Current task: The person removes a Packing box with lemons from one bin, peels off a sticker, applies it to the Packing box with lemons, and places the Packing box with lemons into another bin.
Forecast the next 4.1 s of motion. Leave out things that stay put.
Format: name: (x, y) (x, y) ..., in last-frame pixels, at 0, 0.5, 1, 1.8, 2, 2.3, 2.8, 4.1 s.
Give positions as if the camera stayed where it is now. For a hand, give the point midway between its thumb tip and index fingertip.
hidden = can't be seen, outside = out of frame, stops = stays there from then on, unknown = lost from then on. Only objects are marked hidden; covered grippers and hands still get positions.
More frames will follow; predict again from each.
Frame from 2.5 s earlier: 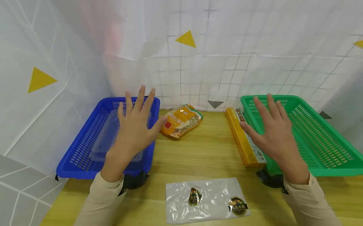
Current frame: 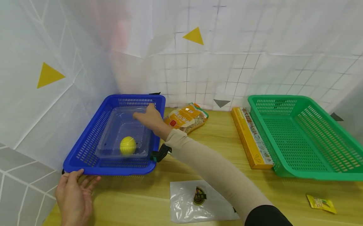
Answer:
clear plastic box with a lemon: (127, 132) (121, 133) (116, 135) (115, 124) (119, 124) (122, 123) (133, 121) (154, 117)
right hand: (146, 110) (141, 121) (136, 123) (144, 108) (149, 105) (153, 102) (164, 101) (187, 104)

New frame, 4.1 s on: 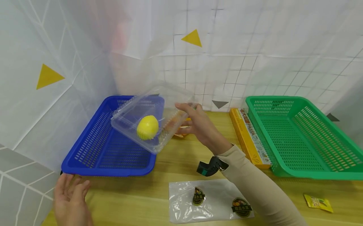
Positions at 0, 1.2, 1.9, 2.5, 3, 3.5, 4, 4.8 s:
clear plastic box with a lemon: (153, 117) (184, 124) (200, 132) (209, 138) (210, 140) (211, 141) (207, 142) (207, 143)
left hand: (81, 176) (82, 174) (82, 170) (148, 171) (183, 171) (189, 166) (185, 158) (174, 155)
right hand: (185, 104) (214, 114) (228, 126) (238, 134) (240, 139) (244, 143) (238, 152) (235, 152)

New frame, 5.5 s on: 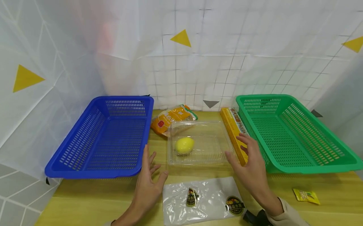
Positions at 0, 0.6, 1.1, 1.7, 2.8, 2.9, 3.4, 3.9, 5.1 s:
round black and gold sticker: (192, 198) (192, 198) (192, 198) (194, 207) (187, 185) (187, 184) (189, 170) (194, 157) (200, 130)
left hand: (160, 157) (174, 175) (192, 197) (194, 202) (189, 181) (189, 180) (187, 167) (192, 156) (198, 129)
right hand: (235, 145) (205, 180) (198, 186) (198, 186) (199, 181) (197, 183) (199, 170) (206, 156) (211, 129)

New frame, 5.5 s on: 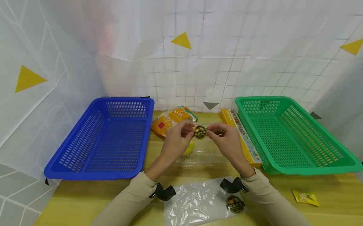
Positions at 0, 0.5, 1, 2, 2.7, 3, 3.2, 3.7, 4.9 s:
left hand: (198, 130) (197, 134) (197, 136) (198, 138) (196, 140) (196, 140) (195, 140) (194, 134) (176, 113)
right hand: (210, 131) (209, 135) (208, 137) (205, 136) (207, 143) (205, 147) (205, 146) (207, 143) (228, 124)

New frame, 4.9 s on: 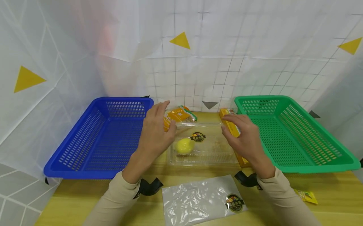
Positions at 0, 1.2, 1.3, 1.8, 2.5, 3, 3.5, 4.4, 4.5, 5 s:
clear plastic box with a lemon: (200, 144) (200, 144) (202, 144) (204, 145) (206, 146) (206, 148) (208, 146) (210, 134) (210, 133) (217, 120)
round black and gold sticker: (197, 137) (197, 137) (198, 136) (201, 138) (202, 138) (205, 141) (210, 138) (210, 125) (210, 123) (217, 111)
left hand: (175, 111) (184, 130) (183, 130) (184, 131) (180, 130) (182, 134) (186, 137) (192, 130) (193, 129) (201, 119)
right hand: (227, 123) (275, 110) (281, 112) (309, 117) (331, 136) (341, 142) (342, 143) (351, 146) stops

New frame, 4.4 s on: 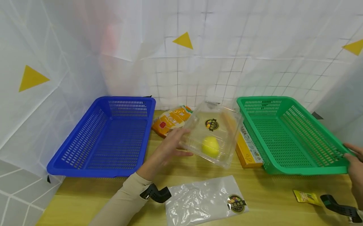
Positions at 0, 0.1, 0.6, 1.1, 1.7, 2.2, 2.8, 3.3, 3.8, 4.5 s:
clear plastic box with a lemon: (212, 134) (212, 133) (219, 121) (240, 118) (248, 118) (261, 119) (277, 118) (282, 116) (290, 124) (289, 129)
round black and gold sticker: (212, 125) (212, 123) (219, 111) (241, 109) (252, 110) (261, 109) (273, 104) (278, 103) (290, 114) hidden
left hand: (194, 130) (195, 129) (203, 119) (223, 114) (228, 116) (238, 116) (251, 112) (263, 113) (273, 125) (286, 128)

